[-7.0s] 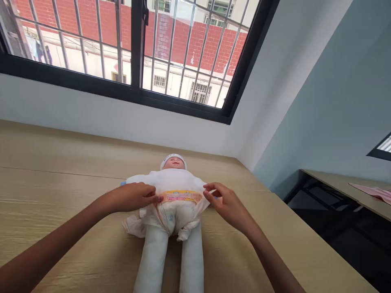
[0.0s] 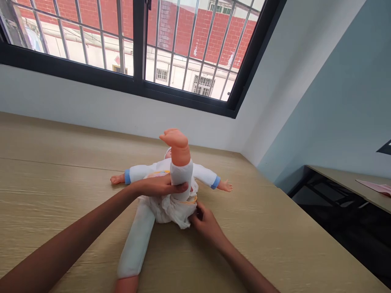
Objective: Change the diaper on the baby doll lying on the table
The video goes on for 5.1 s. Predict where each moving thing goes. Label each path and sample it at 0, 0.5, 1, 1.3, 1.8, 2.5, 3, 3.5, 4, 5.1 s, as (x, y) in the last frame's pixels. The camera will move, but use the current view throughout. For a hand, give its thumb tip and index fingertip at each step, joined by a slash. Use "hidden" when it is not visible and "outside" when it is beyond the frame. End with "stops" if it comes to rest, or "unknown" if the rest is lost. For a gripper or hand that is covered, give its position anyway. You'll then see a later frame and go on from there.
white diaper with colorful waistband: (170, 203) (170, 191) (172, 194) (166, 192) (176, 190) (177, 190) (180, 193) (179, 193) (177, 193) (174, 196)
right hand: (183, 209)/(183, 205) (216, 185)/(214, 184) unknown

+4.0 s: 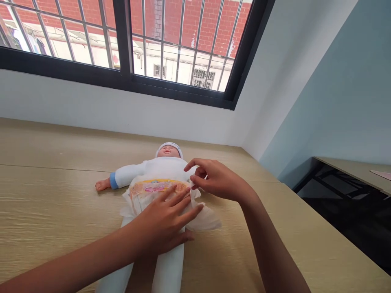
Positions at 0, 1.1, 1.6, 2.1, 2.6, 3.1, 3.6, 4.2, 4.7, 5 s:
white diaper with colorful waistband: (159, 197) (158, 199) (157, 205) (150, 199) (160, 197) (173, 196) (176, 196) (175, 198) (167, 197) (159, 204)
left hand: (194, 237)/(201, 210) (191, 227)/(192, 204) (155, 191)/(163, 178) unknown
right hand: (187, 179)/(187, 177) (180, 165)/(173, 160) (180, 172)/(177, 174) (108, 259)/(105, 255) (121, 245)/(117, 252) (138, 197)/(144, 191) (147, 186)/(152, 191) (144, 191)/(148, 190) (123, 212)/(127, 187) (142, 190)/(150, 177)

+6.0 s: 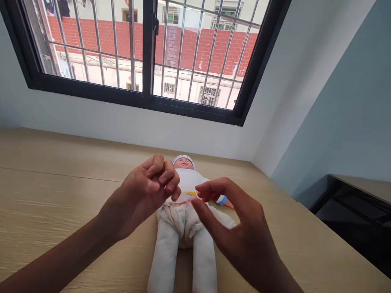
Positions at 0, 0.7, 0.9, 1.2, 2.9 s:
left hand: (163, 182)/(145, 183) (175, 226)/(136, 217) (175, 226)/(138, 217) (181, 222)/(147, 219) unknown
right hand: (195, 200)/(198, 198) (190, 235)/(193, 244) (187, 238)/(191, 244) (193, 234)/(195, 244) (204, 219)/(199, 223)

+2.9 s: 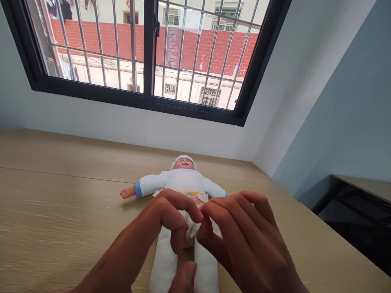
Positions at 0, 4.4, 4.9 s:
right hand: (206, 218)/(201, 221) outside outside

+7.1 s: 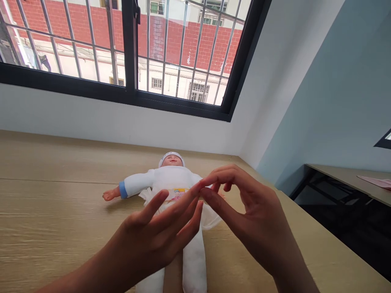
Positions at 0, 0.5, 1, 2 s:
left hand: (173, 217)/(197, 209) (190, 220)/(210, 194) (184, 222)/(193, 199) (156, 198)/(157, 194)
right hand: (203, 189)/(204, 190) (219, 175)/(219, 172) (240, 162)/(242, 162) (149, 265)/(137, 224)

